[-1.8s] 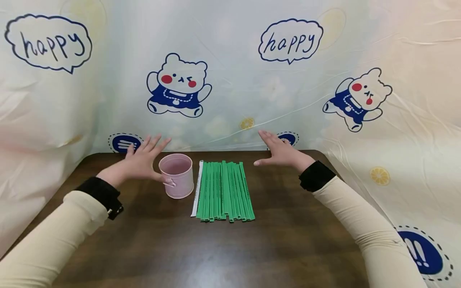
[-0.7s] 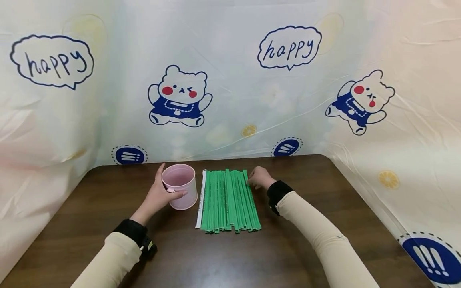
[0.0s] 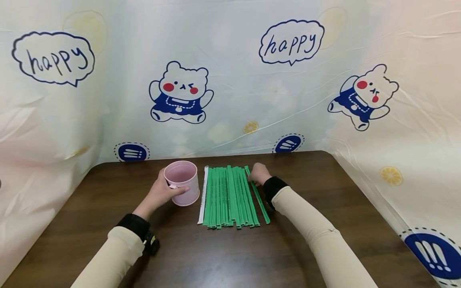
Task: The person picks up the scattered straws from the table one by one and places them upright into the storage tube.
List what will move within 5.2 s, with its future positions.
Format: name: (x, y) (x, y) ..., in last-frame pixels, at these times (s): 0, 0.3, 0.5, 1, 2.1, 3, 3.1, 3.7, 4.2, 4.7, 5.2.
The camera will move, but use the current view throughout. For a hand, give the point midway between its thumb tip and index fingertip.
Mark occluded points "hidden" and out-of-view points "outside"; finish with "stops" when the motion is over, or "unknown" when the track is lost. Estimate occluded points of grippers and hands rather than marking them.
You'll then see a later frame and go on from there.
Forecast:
green wrapped straw: (257, 194) (257, 194) (259, 190) (260, 171) (244, 126) (190, 126) (186, 132) (182, 155) (184, 159) (179, 160) (179, 160)
right hand: (243, 180) (244, 178) (248, 174) (253, 152) (237, 107) (183, 108) (179, 112) (175, 140) (179, 149) (188, 146) (229, 160)

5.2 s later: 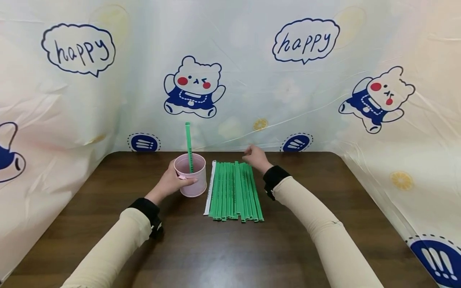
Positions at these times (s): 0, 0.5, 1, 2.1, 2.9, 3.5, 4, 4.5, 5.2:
green wrapped straw: (255, 192) (255, 192) (258, 192) (263, 177) (260, 145) (256, 138) (253, 132) (233, 115) (194, 140)
right hand: (237, 156) (249, 176) (248, 178) (253, 159) (253, 125) (251, 118) (248, 113) (229, 95) (189, 123)

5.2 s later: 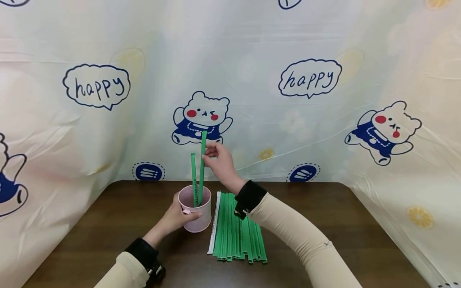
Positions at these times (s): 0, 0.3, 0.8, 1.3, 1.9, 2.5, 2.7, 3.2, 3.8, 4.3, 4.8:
green wrapped straw: (202, 169) (203, 180) (193, 182) stops
green wrapped straw: hidden hidden hidden (259, 227) (259, 227) (259, 227) (260, 227) (262, 226) (268, 209) (268, 192) (263, 174)
green wrapped straw: hidden hidden hidden hidden (256, 227) (256, 227) (256, 227) (255, 225) (258, 208) (259, 190) (258, 208)
right hand: (197, 151) (197, 170) (198, 176) (222, 168) (248, 199) (251, 209) (251, 206) (249, 205) (257, 187) (258, 169) (254, 152)

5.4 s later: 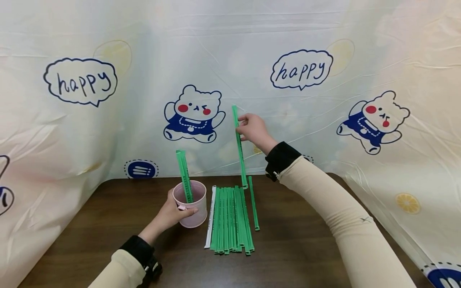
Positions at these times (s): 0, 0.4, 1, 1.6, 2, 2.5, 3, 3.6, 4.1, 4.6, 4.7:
green wrapped straw: (240, 147) (220, 134) (195, 139) (191, 166) (193, 176) (189, 178) stops
right hand: (231, 124) (211, 111) (188, 120) (184, 150) (185, 165) (193, 162) (241, 174) (246, 192) stops

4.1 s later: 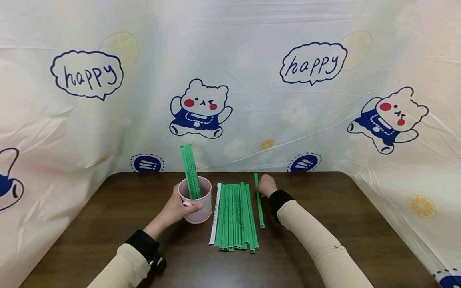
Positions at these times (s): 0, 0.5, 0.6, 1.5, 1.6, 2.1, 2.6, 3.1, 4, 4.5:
green wrapped straw: (259, 200) (260, 200) (261, 200) (260, 183) (260, 181) (254, 173) (236, 146) (210, 135) (194, 172) (193, 173)
right hand: (252, 190) (252, 191) (252, 192) (252, 174) (251, 171) (241, 158) (226, 133) (202, 125) (186, 169) (190, 173)

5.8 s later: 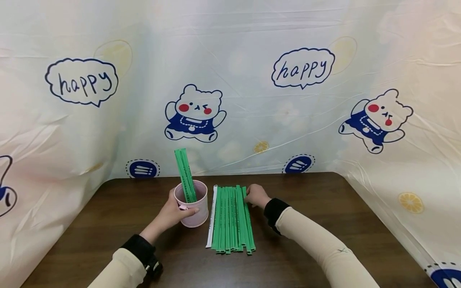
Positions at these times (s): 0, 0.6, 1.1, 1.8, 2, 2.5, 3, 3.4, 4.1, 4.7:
green wrapped straw: (249, 218) (252, 219) (253, 214) (250, 177) (247, 166) (227, 141) (193, 145) (186, 164) (185, 178) (176, 180)
right hand: (242, 197) (240, 199) (242, 195) (239, 154) (237, 143) (220, 119) (184, 126) (176, 145) (181, 171) (235, 187)

